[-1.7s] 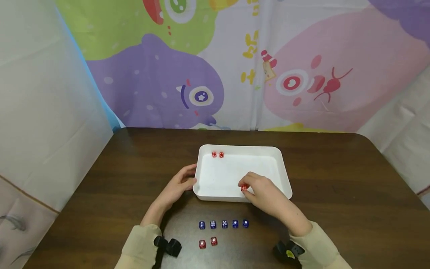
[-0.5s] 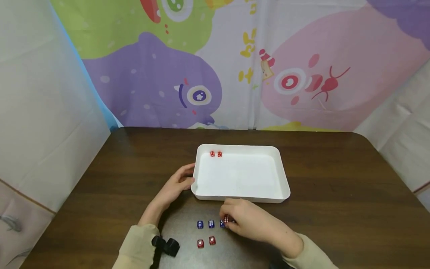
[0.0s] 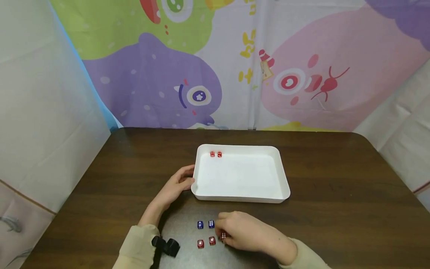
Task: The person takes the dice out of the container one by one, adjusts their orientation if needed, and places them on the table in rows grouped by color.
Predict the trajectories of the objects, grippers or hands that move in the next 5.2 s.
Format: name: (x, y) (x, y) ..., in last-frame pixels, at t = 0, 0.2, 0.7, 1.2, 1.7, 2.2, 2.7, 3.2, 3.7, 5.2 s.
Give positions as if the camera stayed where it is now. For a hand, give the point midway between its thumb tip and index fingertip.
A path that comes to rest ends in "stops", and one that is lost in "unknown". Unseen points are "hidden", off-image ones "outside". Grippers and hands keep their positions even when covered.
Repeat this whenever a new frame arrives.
right hand: (220, 233) (220, 236) (220, 236) (220, 229) (224, 192) (222, 171) (221, 157) (218, 152) (219, 152) (220, 160)

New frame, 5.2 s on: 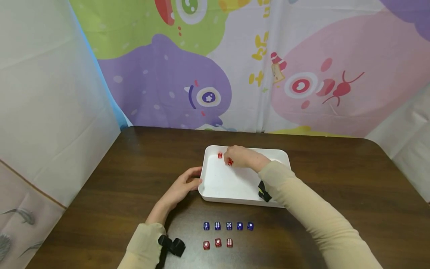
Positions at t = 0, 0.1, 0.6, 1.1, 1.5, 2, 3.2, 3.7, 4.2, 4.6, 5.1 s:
red die: (230, 161) (230, 162) (231, 162) (229, 165) (231, 172) (236, 183) (239, 226) (240, 237) (241, 240) stops
right hand: (228, 162) (228, 163) (228, 163) (225, 165) (227, 172) (230, 181) (236, 223) (237, 234) (239, 236) (237, 235) (235, 198)

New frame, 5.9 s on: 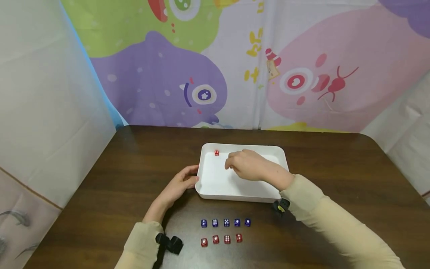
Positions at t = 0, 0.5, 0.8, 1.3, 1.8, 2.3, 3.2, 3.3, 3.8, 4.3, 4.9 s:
red die: (216, 153) (216, 153) (216, 153) (218, 155) (219, 157) (225, 160) (235, 159) (237, 160) (247, 168) (248, 180) (253, 203)
right hand: (226, 166) (222, 155) (220, 153) (219, 153) (218, 157) (223, 162) (230, 162) (233, 163) (239, 170) (242, 180) (247, 201)

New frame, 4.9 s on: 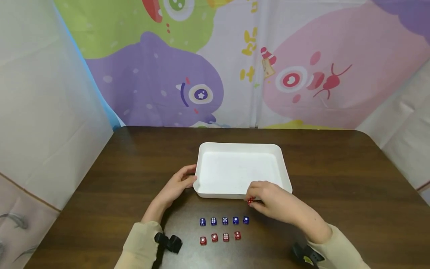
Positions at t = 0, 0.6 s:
red die: (251, 201) (248, 225)
right hand: (244, 199) (242, 221)

